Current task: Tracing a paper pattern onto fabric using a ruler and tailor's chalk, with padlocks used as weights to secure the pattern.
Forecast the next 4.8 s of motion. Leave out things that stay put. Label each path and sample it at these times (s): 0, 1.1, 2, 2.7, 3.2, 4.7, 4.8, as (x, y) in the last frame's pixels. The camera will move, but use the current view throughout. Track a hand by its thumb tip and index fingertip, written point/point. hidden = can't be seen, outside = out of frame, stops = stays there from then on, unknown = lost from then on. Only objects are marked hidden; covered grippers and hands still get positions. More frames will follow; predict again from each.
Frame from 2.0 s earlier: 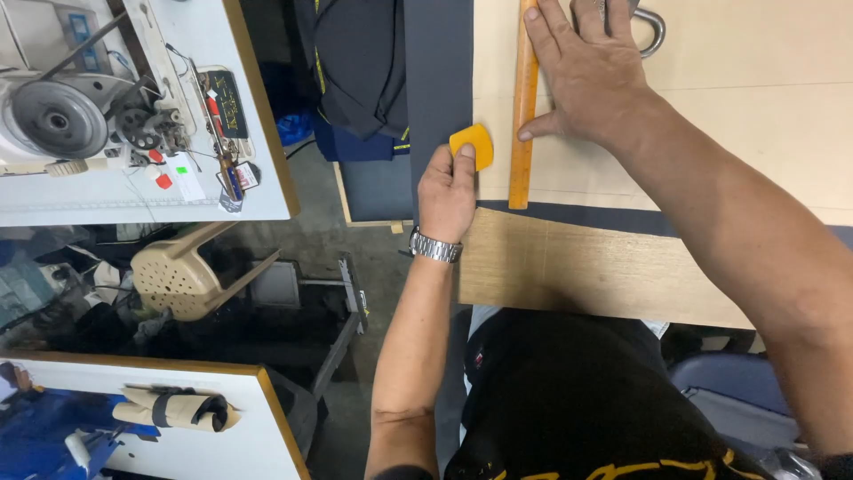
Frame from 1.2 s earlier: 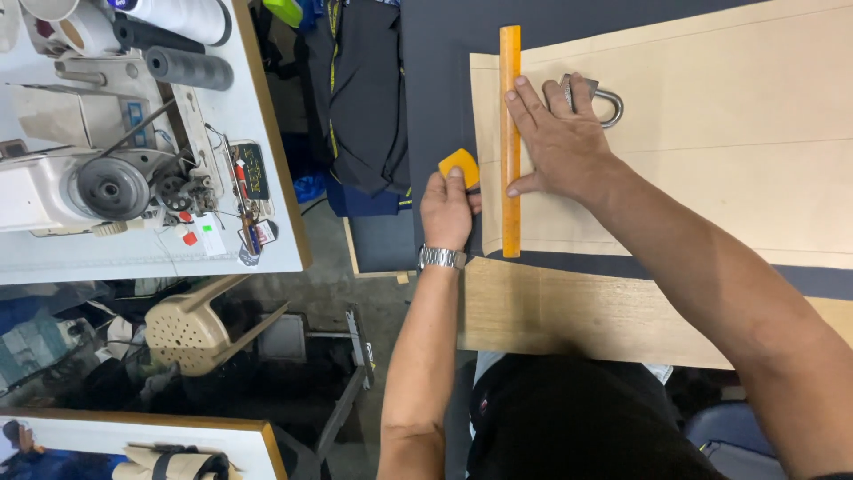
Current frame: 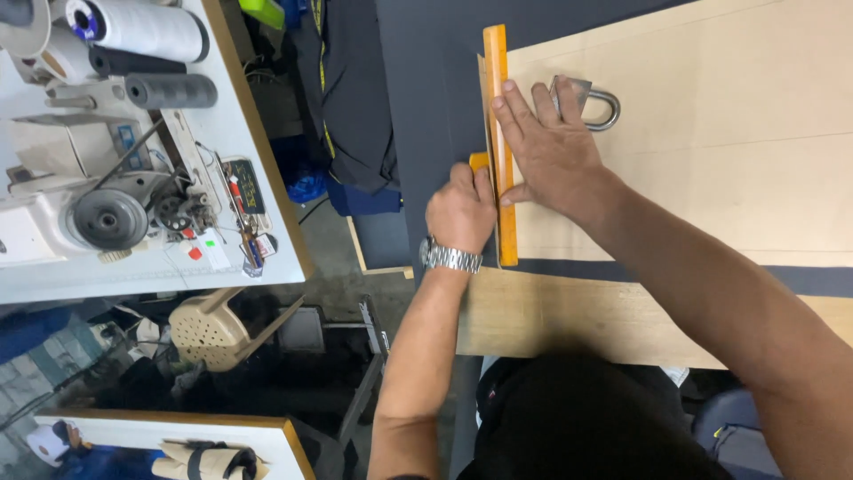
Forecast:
orange ruler: (501, 144) (501, 159) (487, 126) (493, 117) (481, 132) (522, 74) (522, 74)
yellow tailor's chalk: (478, 163) (493, 268) (480, 244) (456, 220) (423, 243) (420, 120) (411, 113)
metal padlock: (582, 104) (582, 104) (582, 104) (566, 116) (565, 130) stops
left hand: (481, 171)/(471, 190) (499, 271)/(492, 292) (476, 253)/(474, 242) (451, 227)/(449, 217) (420, 254)/(415, 239) (418, 132)/(418, 112) (410, 125)/(408, 107)
right hand: (503, 206)/(497, 99) (500, 208)/(496, 99) (457, 162)/(513, 84) (546, 142)/(574, 87) (557, 53)/(557, 14) (475, 148)/(495, 89) (473, 151)/(491, 90)

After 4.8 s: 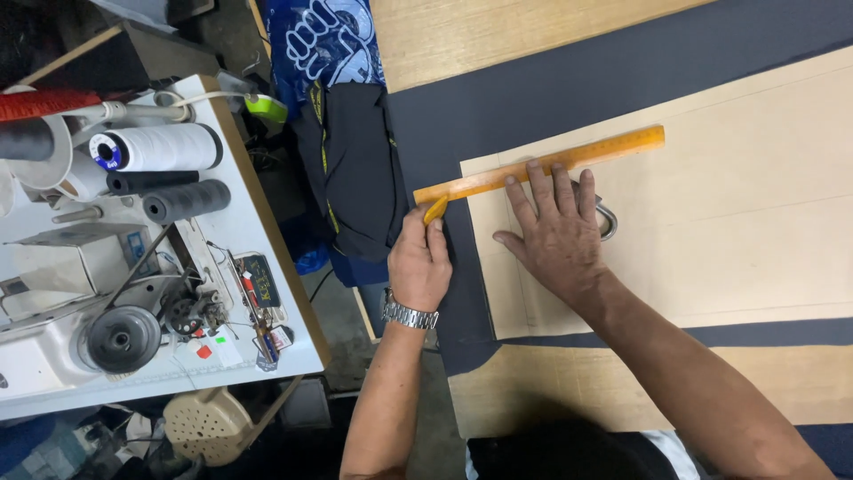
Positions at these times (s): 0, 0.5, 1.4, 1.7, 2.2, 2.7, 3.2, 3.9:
orange ruler: (540, 167) (540, 163) (539, 153) (538, 152) (539, 152) (540, 150) (543, 152) (585, 141)
yellow tailor's chalk: (436, 209) (439, 203) (443, 200) (442, 199) (441, 196) (518, 143) (392, 197) (495, 260)
left hand: (436, 221)/(432, 203) (436, 215)/(433, 202) (438, 208)/(438, 199) (437, 208)/(438, 200) (435, 205)/(435, 196) (504, 154)/(510, 137) (375, 210)/(375, 199) (494, 272)/(477, 239)
right hand: (497, 236)/(509, 181) (494, 235)/(508, 180) (490, 234)/(505, 169) (489, 235)/(506, 168) (488, 235)/(504, 168) (486, 234)/(506, 168) (490, 236)/(504, 168) (612, 149)/(676, 105)

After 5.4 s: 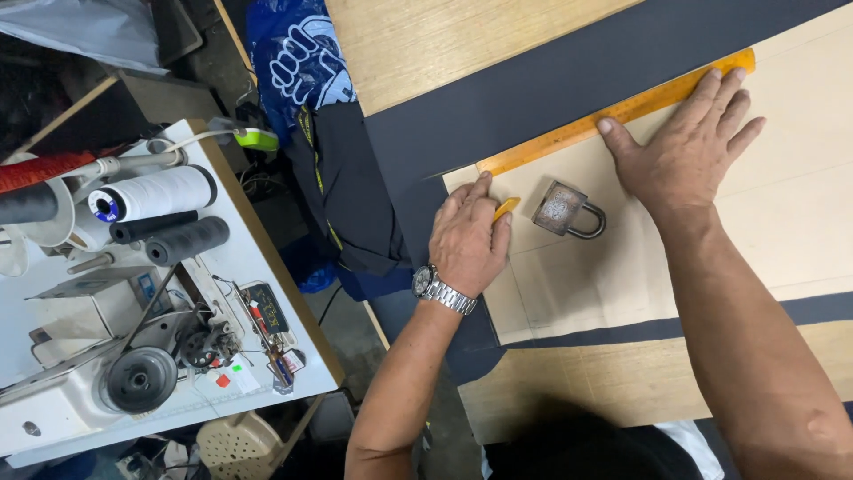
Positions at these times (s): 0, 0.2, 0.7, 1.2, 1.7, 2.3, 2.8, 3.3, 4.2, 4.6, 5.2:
orange ruler: (613, 116) (613, 117) (608, 118) (609, 117) (619, 112) (625, 108) (630, 114) (626, 119) outside outside (849, 23)
yellow tailor's chalk: (505, 208) (506, 208) (505, 209) (507, 209) (468, 152) (642, 81) (686, 66) (421, 247) (625, 305) (664, 185) (732, 50)
left hand: (506, 218)/(497, 212) (508, 218)/(497, 210) (509, 217)/(496, 211) (509, 217)/(497, 211) (460, 165)/(460, 152) (627, 88)/(623, 88) (649, 80)/(662, 72) (416, 261)/(406, 252) (619, 317)/(613, 291) (657, 198)/(650, 185) (716, 62)/(707, 67)
right hand: (599, 118)/(718, 74) (602, 117)/(722, 74) (601, 122)/(715, 77) (586, 130)/(712, 78) (583, 127)/(722, 68) (604, 108)/(717, 68) (610, 124)/(707, 72) (591, 132)/(716, 76) (821, 50)/outside (818, 41)/outside (811, 39)/outside

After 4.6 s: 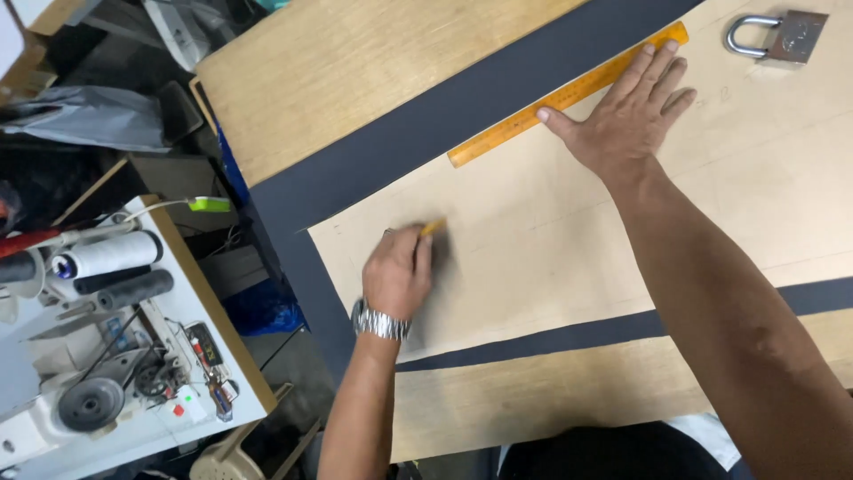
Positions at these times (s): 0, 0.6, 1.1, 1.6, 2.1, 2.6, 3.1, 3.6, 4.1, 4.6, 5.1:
orange ruler: (568, 95) (566, 94) (567, 93) (558, 102) (592, 85) (600, 82) (638, 63) (652, 46) (649, 46) (668, 42) outside
yellow tailor's chalk: (432, 228) (481, 121) (487, 123) (623, 39) (618, 43) (617, 90) (579, 61) (578, 69) (586, 67) (663, 19) (662, 18)
metal padlock: (780, 36) (780, 36) (780, 36) (780, 36) (774, 33) (808, 45) (833, 58) stops
left hand: (423, 238)/(425, 228) (472, 130)/(465, 135) (479, 131)/(473, 125) (618, 49)/(595, 59) (602, 50)/(596, 56) (617, 98)/(599, 92) (573, 68)/(563, 67) (573, 78)/(554, 83) (581, 74)/(561, 81) (656, 33)/(631, 41) (650, 28)/(636, 35)
right hand: (538, 110)/(652, 47) (538, 108)/(653, 44) (538, 107)/(651, 50) (565, 115)/(639, 59) (718, 66)/outside (756, 69)/(817, 11) (629, 81)/(714, 20) (616, 63)/(725, 7) (614, 67)/(724, 6) (644, 67)/outside (694, 14)/outside

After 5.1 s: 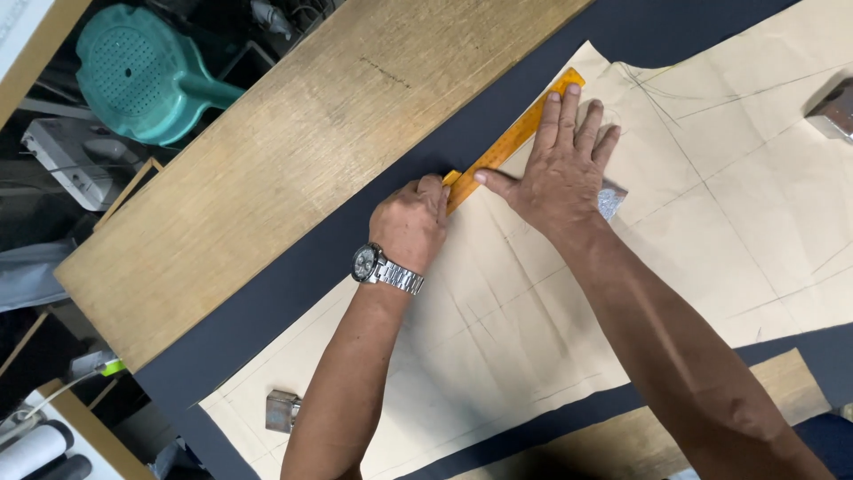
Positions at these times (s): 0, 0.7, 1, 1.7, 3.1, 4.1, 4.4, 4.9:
orange ruler: (500, 152) (518, 143) (537, 118) (546, 106) (495, 211) (762, 164) (736, 153) (751, 157)
yellow tailor's chalk: (450, 177) (512, 115) (511, 119) (534, 95) (441, 394) (770, 252) (740, 193) (748, 194)
large metal padlock: (837, 112) (837, 112) (837, 112) (837, 112) (837, 112) (852, 117) outside outside
left hand: (443, 188)/(435, 194) (501, 127)/(490, 141) (504, 129)/(491, 143) (513, 111)/(511, 125) (440, 411)/(432, 404) (764, 260)/(756, 240) (735, 206)/(720, 186) (736, 204)/(738, 172)
right hand: (475, 172)/(557, 94) (504, 157)/(581, 82) (506, 140)/(593, 56) (518, 136)/(592, 52) (502, 197)/(488, 194) (803, 146)/(825, 97) (848, 134)/(852, 104) (852, 287)/outside

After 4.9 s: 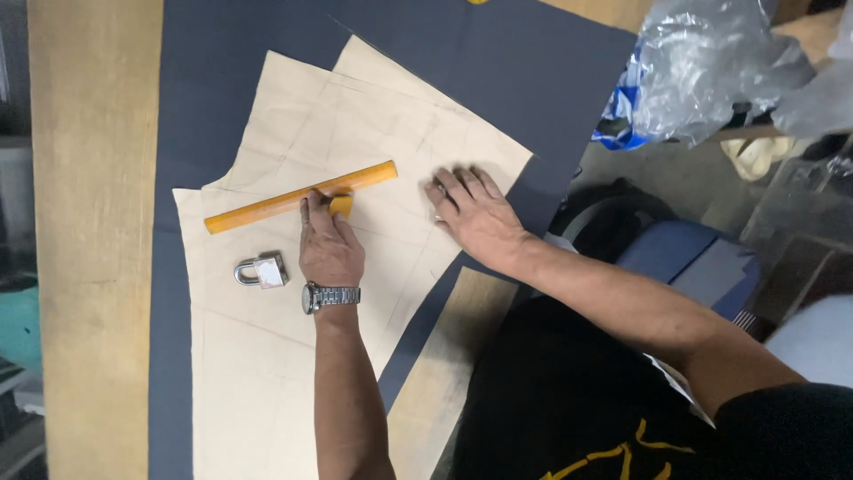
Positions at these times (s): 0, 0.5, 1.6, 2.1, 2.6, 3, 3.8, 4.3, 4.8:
orange ruler: (303, 197) (298, 183) (295, 139) (289, 138) (295, 130) (302, 129) (318, 116) (313, 118) (320, 110)
yellow tailor's chalk: (341, 205) (349, 179) (318, 198) (319, 196) (279, 179) (269, 117) (261, 131) (284, 139) (355, 17)
large metal padlock: (450, 203) hidden (474, 207) stops
left hand: (337, 218)/(320, 200) (348, 189)/(328, 175) (320, 212)/(310, 206) (320, 210)/(310, 203) (280, 191)/(260, 167) (259, 120)/(261, 129) (250, 133)/(257, 136) (278, 149)/(272, 158) (368, 33)/(344, 39)
right hand: (437, 222)/(428, 187) (372, 170)/(371, 124) (319, 121)/(357, 55) (295, 140)/(347, 59) (295, 142)/(354, 56) (302, 143)/(357, 53) (335, 135)/(362, 50) (308, 138)/(361, 48) (333, 120)/(362, 50)

